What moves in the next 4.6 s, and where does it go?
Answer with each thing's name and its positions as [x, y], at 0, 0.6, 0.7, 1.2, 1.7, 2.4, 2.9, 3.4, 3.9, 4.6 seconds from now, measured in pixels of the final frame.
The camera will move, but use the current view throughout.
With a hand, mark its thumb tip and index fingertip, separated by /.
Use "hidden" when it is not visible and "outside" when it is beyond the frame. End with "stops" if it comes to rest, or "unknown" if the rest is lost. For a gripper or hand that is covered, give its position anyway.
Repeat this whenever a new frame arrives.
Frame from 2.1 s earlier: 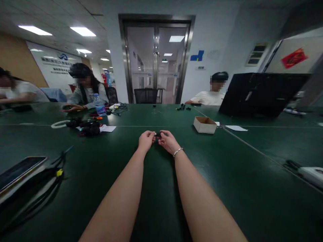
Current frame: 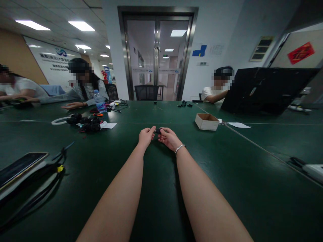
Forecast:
left hand: [155, 126]/[154, 133] [155, 126]/[153, 134] [156, 126]/[154, 133] [156, 126]/[156, 129] stops

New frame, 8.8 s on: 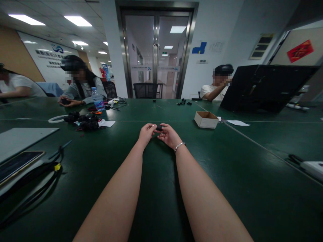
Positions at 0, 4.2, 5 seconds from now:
small black connector with a metal tip: [158, 128] [157, 136] [158, 135]
left hand: [156, 126]/[156, 127] [114, 153]/[125, 137] [157, 136]/[159, 136]
right hand: [161, 129]/[161, 125] [155, 139]/[153, 134] [156, 139]/[153, 133]

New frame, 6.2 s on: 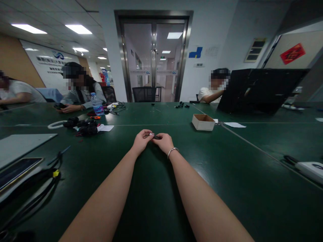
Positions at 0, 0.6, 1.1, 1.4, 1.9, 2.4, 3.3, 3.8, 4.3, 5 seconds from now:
left hand: [154, 136]/[152, 133] [154, 133]/[151, 132] [154, 136]/[153, 133] [154, 134]/[154, 134] [151, 131]/[149, 142] [151, 131]/[147, 142] [153, 133]/[153, 132] [152, 133]/[151, 139] [150, 132]/[148, 142] [153, 131]/[153, 135]
right hand: [152, 140]/[154, 141] [155, 138]/[156, 133] [157, 135]/[158, 133] [158, 133]/[159, 134] [156, 137]/[157, 133] [157, 140]/[157, 133] [159, 133]/[159, 133] [158, 136]/[158, 133] [157, 137]/[157, 132] [158, 134]/[158, 133]

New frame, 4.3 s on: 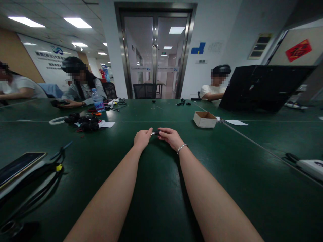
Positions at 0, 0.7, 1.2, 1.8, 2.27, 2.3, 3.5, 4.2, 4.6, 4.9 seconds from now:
left hand: [152, 128]/[150, 139] [155, 128]/[155, 131] [154, 128]/[154, 133] [154, 127]/[152, 136] [157, 132]/[155, 130] [157, 132]/[155, 130] [155, 131]/[151, 126] [153, 129]/[154, 128] stops

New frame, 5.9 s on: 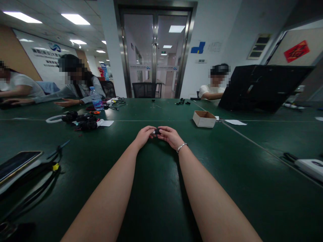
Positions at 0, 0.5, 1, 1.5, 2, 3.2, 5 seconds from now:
small black connector with a metal tip: [156, 132] [157, 131] [157, 131] [157, 131] [156, 131] [156, 134] [148, 134]
left hand: [154, 129]/[157, 130] [154, 130]/[156, 129] [154, 130]/[156, 129] [155, 130]/[156, 129] [154, 129]/[156, 130] [160, 134]/[157, 135] [150, 135]/[152, 135]
right hand: [159, 131]/[159, 128] [159, 131]/[159, 128] [159, 131]/[159, 128] [160, 131]/[159, 128] [160, 131]/[159, 128] [156, 137]/[156, 135] unknown

